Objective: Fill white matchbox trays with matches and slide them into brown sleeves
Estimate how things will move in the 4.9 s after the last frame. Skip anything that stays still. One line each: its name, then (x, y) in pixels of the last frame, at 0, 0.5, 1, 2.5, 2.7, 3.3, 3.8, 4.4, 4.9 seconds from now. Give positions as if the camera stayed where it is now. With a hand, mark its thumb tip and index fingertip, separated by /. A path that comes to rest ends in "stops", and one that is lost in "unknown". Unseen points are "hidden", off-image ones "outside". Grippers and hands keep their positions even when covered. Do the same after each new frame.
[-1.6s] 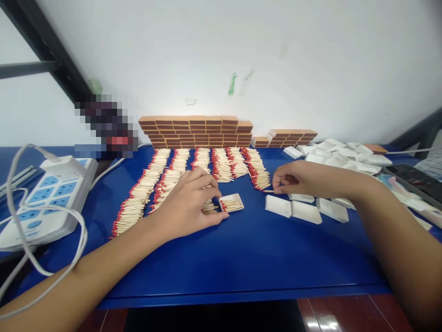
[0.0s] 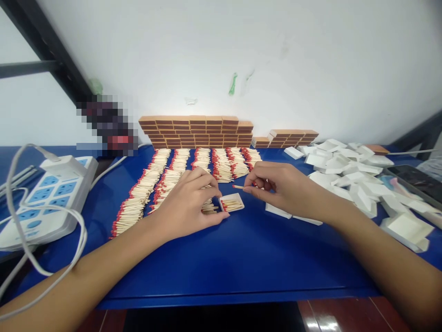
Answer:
red-tipped match: (240, 187) (240, 184) (240, 186) (233, 199) hidden hidden hidden hidden hidden
right hand: (246, 189)/(250, 192) (247, 186)/(253, 190) (247, 188)/(252, 191) (239, 200)/(241, 203) (259, 179)/(262, 182) (265, 189)/(271, 190) (266, 191)/(271, 193) (268, 197)/(274, 197) (264, 195)/(271, 197)

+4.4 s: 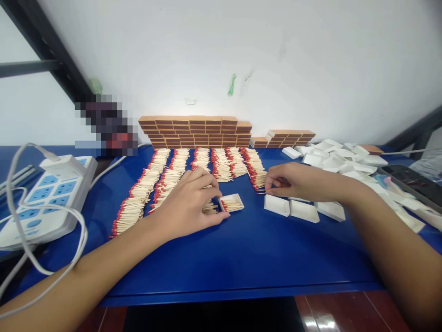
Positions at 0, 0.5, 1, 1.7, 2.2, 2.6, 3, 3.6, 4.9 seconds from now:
red-tipped match: (262, 192) (260, 194) (259, 192) (249, 190) hidden hidden hidden hidden hidden
right hand: (267, 196)/(272, 196) (263, 193)/(270, 196) (263, 195)/(268, 196) (252, 191)/(262, 195) (256, 177)/(258, 180) (264, 186)/(267, 188) (263, 185)/(269, 187) (262, 188)/(267, 188) (260, 190)/(265, 191)

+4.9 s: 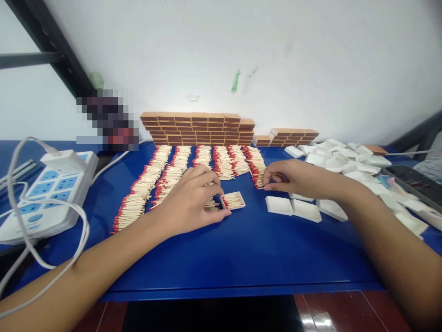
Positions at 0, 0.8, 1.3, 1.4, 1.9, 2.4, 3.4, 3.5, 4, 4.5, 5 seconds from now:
red-tipped match: (262, 188) (232, 197) hidden hidden hidden hidden hidden hidden hidden hidden hidden
red-tipped match: hidden hidden (262, 185) (262, 186) (249, 190) hidden hidden hidden hidden hidden hidden
red-tipped match: hidden hidden hidden hidden hidden (263, 183) (255, 186) (242, 191) hidden hidden hidden
right hand: (262, 189)/(267, 189) (238, 198)/(243, 200) (263, 186)/(264, 185) (262, 187)/(263, 187) (251, 190)/(258, 194) (268, 176)/(272, 178) (256, 186)/(263, 191) (247, 192)/(252, 195) (269, 176)/(272, 178) (267, 183)/(269, 188) (262, 186)/(267, 190)

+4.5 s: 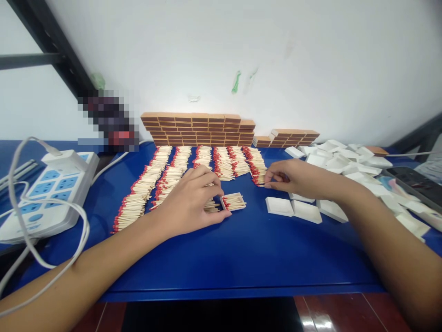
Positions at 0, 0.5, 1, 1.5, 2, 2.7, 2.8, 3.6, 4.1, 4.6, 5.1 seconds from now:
right hand: (267, 184)/(269, 188) (262, 186)/(267, 190) (263, 186)/(267, 190) (262, 186)/(266, 189) (264, 185)/(270, 188) (257, 192)/(267, 193) (255, 191)/(268, 193) (268, 169)/(273, 172) (266, 183)/(266, 184) (260, 184)/(264, 185) (260, 184)/(260, 184)

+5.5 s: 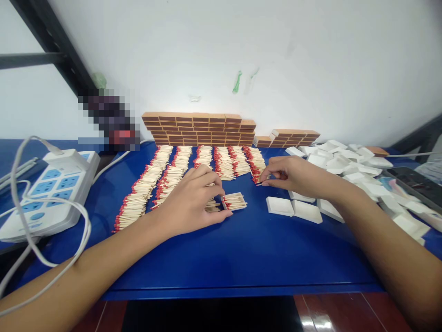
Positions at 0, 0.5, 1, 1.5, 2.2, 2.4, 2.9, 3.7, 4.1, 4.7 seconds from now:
right hand: (259, 183)/(261, 184) (262, 182)/(260, 183) (262, 183)/(260, 184) (259, 183)/(267, 187) (257, 176)/(259, 180) (268, 178)/(271, 178) (266, 183)/(267, 184) (265, 188)/(269, 189) (261, 187)/(269, 190) (260, 188)/(268, 192)

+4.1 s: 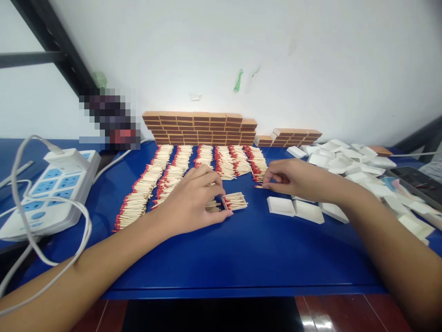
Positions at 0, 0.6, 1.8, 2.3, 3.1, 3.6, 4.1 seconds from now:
red-tipped match: hidden hidden (263, 185) (263, 183) (239, 194) (245, 188) (253, 182)
right hand: (262, 186)/(270, 189) (261, 187)/(269, 191) (267, 184)/(272, 188) (267, 181)/(269, 185) (246, 195)/(250, 198) (249, 189)/(256, 193) (257, 182)/(264, 187)

